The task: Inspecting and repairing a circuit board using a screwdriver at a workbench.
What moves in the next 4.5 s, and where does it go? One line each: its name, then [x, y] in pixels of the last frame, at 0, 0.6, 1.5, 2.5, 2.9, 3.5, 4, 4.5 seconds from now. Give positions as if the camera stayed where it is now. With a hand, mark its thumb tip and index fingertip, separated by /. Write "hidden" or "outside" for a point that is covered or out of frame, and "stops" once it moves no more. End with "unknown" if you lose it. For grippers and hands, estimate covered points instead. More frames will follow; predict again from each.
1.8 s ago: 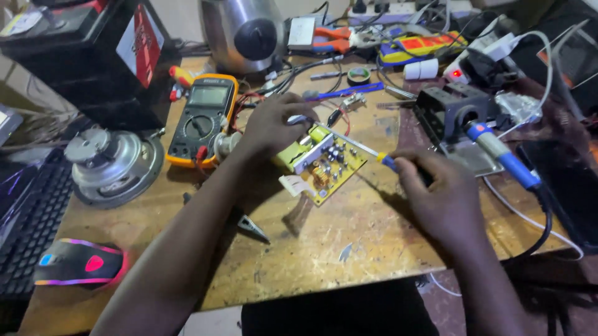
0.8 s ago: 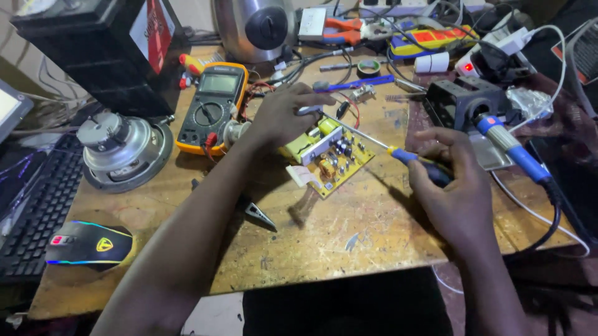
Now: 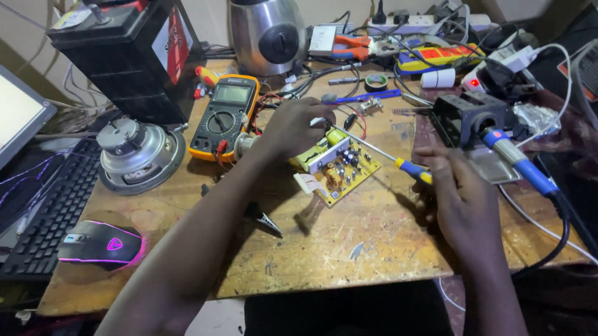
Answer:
blue and yellow screwdriver: [400, 163] [401, 159] [365, 200] [384, 191] [399, 177] [415, 156] [414, 156] [414, 163]
left hand: [321, 127]/[335, 124] [322, 124]/[333, 123] [334, 118]/[350, 112] [334, 124]/[350, 113] [325, 119]/[339, 115] [327, 115]/[332, 108] [323, 115]/[331, 112] [323, 125]/[334, 123]
right hand: [435, 162]/[418, 153] [415, 177]/[421, 143] [365, 221]/[351, 213] [396, 193]/[386, 207] [430, 176]/[411, 182] [444, 164]/[444, 163] [445, 164]/[445, 160] [440, 173]/[451, 159]

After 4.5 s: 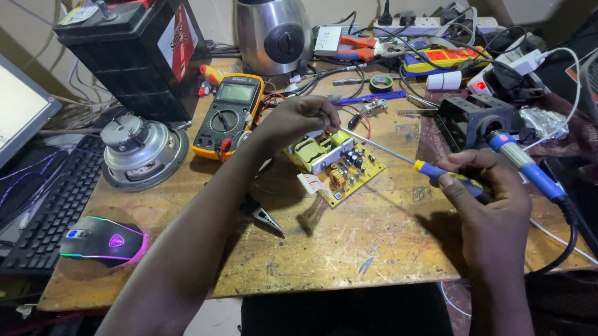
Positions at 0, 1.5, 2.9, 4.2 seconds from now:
blue and yellow screwdriver: [418, 165] [406, 160] [403, 158] [414, 159]
left hand: [326, 126]/[337, 123] [327, 126]/[341, 121] [318, 131]/[340, 114] [326, 129]/[340, 112]
right hand: [443, 176]/[455, 162] [428, 179]/[447, 154] [427, 174]/[450, 138] [412, 168]/[405, 160]

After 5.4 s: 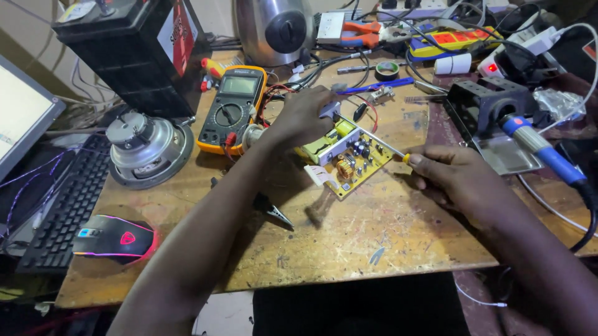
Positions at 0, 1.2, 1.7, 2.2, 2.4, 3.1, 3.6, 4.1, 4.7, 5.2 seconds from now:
blue and yellow screwdriver: [406, 159] [407, 143] stops
yellow and green circuit board: [336, 147] [341, 128] [348, 98] [356, 98] [362, 98] [354, 111] stops
left hand: [328, 119]/[342, 101] [337, 93]/[330, 62] [349, 77]/[337, 69] [322, 98]/[325, 96] [328, 94]/[338, 86] [341, 116]/[336, 80] [343, 118]/[335, 84] [346, 120]/[338, 86] [338, 100]/[337, 89] [338, 111]/[339, 88]
right hand: [410, 160]/[394, 158] [342, 91]/[333, 108] [361, 80]/[358, 76] [392, 51]/[389, 61] [396, 49]/[389, 62] [370, 106]/[361, 59] [372, 109]/[365, 62] [372, 105]/[369, 57] stops

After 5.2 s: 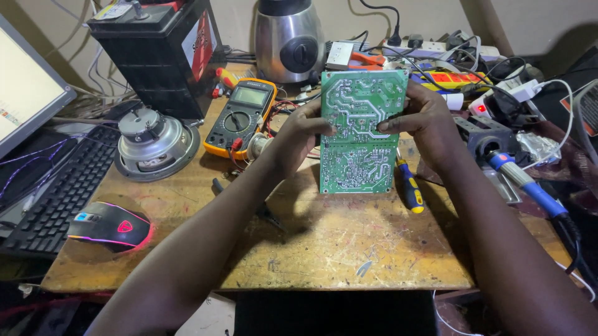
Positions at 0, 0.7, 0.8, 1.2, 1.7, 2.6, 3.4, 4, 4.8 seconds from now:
yellow and green circuit board: [361, 132] [361, 131] [362, 131] [360, 131] [361, 131] [360, 131] [361, 131] [365, 123] [342, 149]
left hand: [343, 131]/[346, 110] [350, 138]/[347, 109] [350, 138]/[347, 109] [350, 140]/[348, 105] [347, 136]/[346, 97] [346, 135]/[346, 99] [348, 135]/[348, 101] [348, 118]/[338, 101] [336, 115]/[333, 119]
right hand: [374, 130]/[374, 86] [374, 131]/[374, 87] [374, 130]/[374, 86] [374, 131]/[375, 86] [375, 130]/[374, 87] [373, 132]/[373, 89] [374, 130]/[374, 96] [384, 106]/[390, 92] [389, 94]/[362, 104]

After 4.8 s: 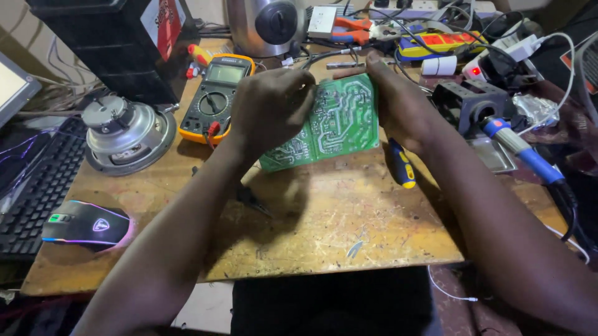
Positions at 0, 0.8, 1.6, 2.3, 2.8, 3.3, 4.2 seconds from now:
yellow and green circuit board: [322, 123] [338, 113] [332, 111] stops
left hand: [313, 86]/[310, 91] [297, 78]/[315, 84] [293, 68]/[309, 78] [289, 69]/[297, 82] [289, 68]/[299, 82] [288, 69]/[298, 83] [289, 73]/[299, 85]
right hand: [369, 57]/[342, 72] [391, 52]/[364, 70] [379, 43]/[364, 69] [389, 44]/[378, 73] [395, 44]/[383, 71] [399, 47]/[384, 66] [394, 47]/[380, 67]

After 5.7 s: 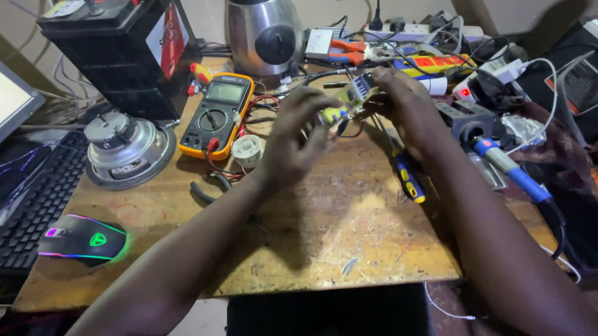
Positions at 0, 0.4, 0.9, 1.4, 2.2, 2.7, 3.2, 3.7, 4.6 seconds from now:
yellow and green circuit board: [344, 103] [351, 130] [348, 129] [335, 105] stops
left hand: [330, 131]/[344, 106] [332, 123]/[336, 101] [322, 127]/[320, 110] [304, 119]/[312, 92] [305, 122]/[319, 93] [306, 106]/[314, 93] [307, 106]/[289, 45] [312, 103]/[320, 67] [313, 104]/[314, 87]
right hand: [375, 74]/[366, 82] [395, 96]/[376, 71] [387, 82]/[377, 57] [366, 86]/[358, 68] [372, 86]/[362, 72] [374, 86]/[361, 64] [375, 85]/[370, 59] [375, 85]/[363, 64] [374, 84]/[374, 60]

